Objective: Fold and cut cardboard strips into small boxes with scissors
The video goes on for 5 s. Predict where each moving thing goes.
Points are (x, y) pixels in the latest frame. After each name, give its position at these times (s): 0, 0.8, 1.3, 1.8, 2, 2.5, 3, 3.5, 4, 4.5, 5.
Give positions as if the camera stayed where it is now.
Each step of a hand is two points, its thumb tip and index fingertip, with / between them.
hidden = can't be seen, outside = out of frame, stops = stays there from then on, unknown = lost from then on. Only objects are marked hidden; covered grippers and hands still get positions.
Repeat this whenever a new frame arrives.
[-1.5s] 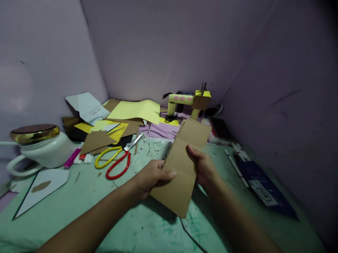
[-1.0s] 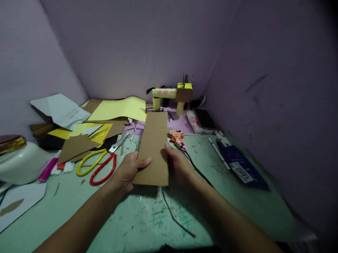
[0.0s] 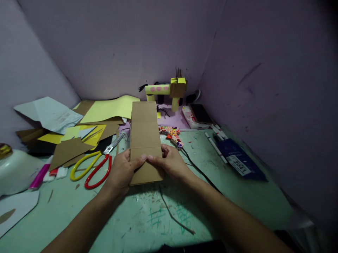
stacked brown cardboard strips: (145, 141) (146, 138) (157, 143) (150, 140) (144, 138) (141, 138) (130, 149) (132, 159) (149, 163) (157, 156) (156, 156)
left hand: (151, 156)/(146, 149) (145, 149)/(145, 148) (153, 155)/(152, 156) (148, 151)/(146, 150) (144, 148)/(143, 146) (144, 148)/(143, 146) (132, 145)/(133, 141) (137, 151)/(136, 146) (155, 161)/(157, 146) (158, 171)/(162, 163) (155, 166)/(161, 154)
right hand: (146, 157)/(148, 150) (149, 153)/(149, 149) (172, 130)/(162, 134) (166, 135)/(152, 144) (153, 145)/(147, 162) (148, 147)/(144, 162) (140, 159)/(136, 174) (147, 156)/(146, 159) (148, 146)/(145, 141) (160, 142)/(155, 139) (158, 141)/(158, 133)

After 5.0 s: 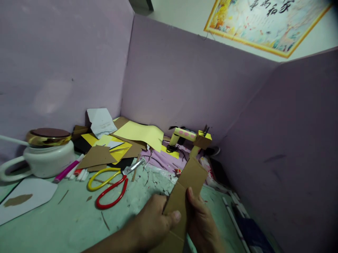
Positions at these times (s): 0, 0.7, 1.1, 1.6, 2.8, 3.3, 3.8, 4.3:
stacked brown cardboard strips: (181, 203) (179, 203) (177, 208) (192, 207) (178, 208) (171, 194) (173, 194) (187, 215)
left hand: (181, 215)/(184, 203) (181, 215)/(186, 201) (185, 208)/(182, 212) (185, 227)/(186, 231) (182, 188)/(181, 192) (170, 180)/(168, 182) (176, 184)/(169, 183) (184, 201)/(177, 202)
right hand: (188, 188)/(185, 177) (187, 189)/(184, 180) (186, 188)/(184, 178) (200, 184)/(199, 182) (189, 184)/(186, 180) (177, 203)/(181, 213) (184, 198)/(180, 199) (198, 179)/(191, 179)

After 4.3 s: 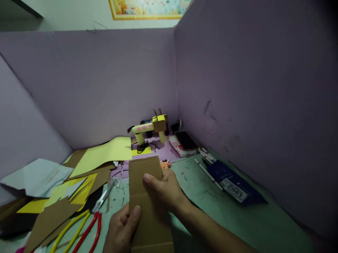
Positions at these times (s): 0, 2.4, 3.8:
stacked brown cardboard strips: (149, 214) (146, 213) (159, 179)
scissors with red and yellow handles: (95, 212) (95, 212) (101, 225)
left hand: (142, 204)/(146, 205) outside (99, 231)/(103, 212)
right hand: (144, 176)/(143, 178) (149, 205)/(140, 207) (164, 172)/(161, 168)

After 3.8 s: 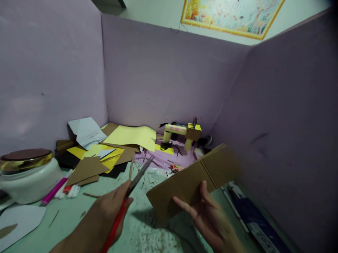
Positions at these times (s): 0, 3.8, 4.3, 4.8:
stacked brown cardboard strips: (191, 183) (198, 186) stops
scissors with red and yellow handles: (127, 194) (132, 217) (133, 218) (137, 211)
left hand: (129, 198)/(134, 185) (117, 226)/(135, 217) (125, 225)/(136, 218) (117, 230)/(138, 210)
right hand: (202, 180)/(194, 173) (203, 186)/(193, 176) (202, 185)/(194, 174) (199, 187)/(191, 175)

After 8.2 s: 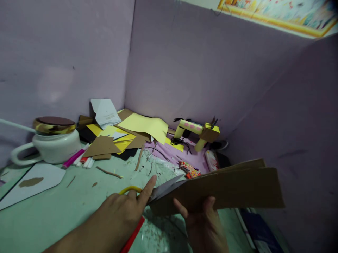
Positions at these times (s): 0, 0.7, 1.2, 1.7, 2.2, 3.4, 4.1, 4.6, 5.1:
stacked brown cardboard strips: (212, 190) (193, 188) (181, 196) (175, 197) (178, 194) (205, 185) (203, 187) (204, 187) (206, 186)
scissors with red and yellow handles: (147, 198) (145, 185) (144, 174) (146, 173) (148, 175) (144, 194) (145, 197) (147, 200) (147, 200)
right hand: (211, 193)/(205, 178) (202, 185)/(198, 178) (189, 189)/(183, 182) (185, 190)/(175, 182) (187, 189)/(178, 180) (211, 192)/(203, 177) (208, 193)/(204, 179) (208, 193)/(202, 180) (211, 194)/(204, 181)

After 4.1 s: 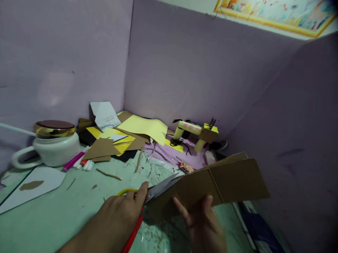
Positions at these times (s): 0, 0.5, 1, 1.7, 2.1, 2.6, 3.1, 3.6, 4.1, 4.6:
stacked brown cardboard strips: (202, 187) (203, 187) (204, 186) (201, 186) (195, 186) (203, 186) (202, 187) (202, 187) (197, 187) (181, 194)
scissors with red and yellow handles: (145, 198) (146, 201) (147, 202) (146, 206) (144, 201) (142, 197) (143, 203) (141, 202) (140, 203) (125, 174)
left hand: (120, 212)/(146, 184) (122, 220)/(148, 182) (120, 218)/(148, 183) (130, 217)/(150, 182) unknown
right hand: (207, 193)/(203, 180) (207, 193)/(201, 180) (210, 194)/(203, 182) (207, 192)/(201, 179) (207, 188)/(203, 179) (211, 191)/(202, 178) (211, 190)/(203, 180) (211, 191)/(203, 179) (207, 190)/(201, 178) (191, 190)/(186, 183)

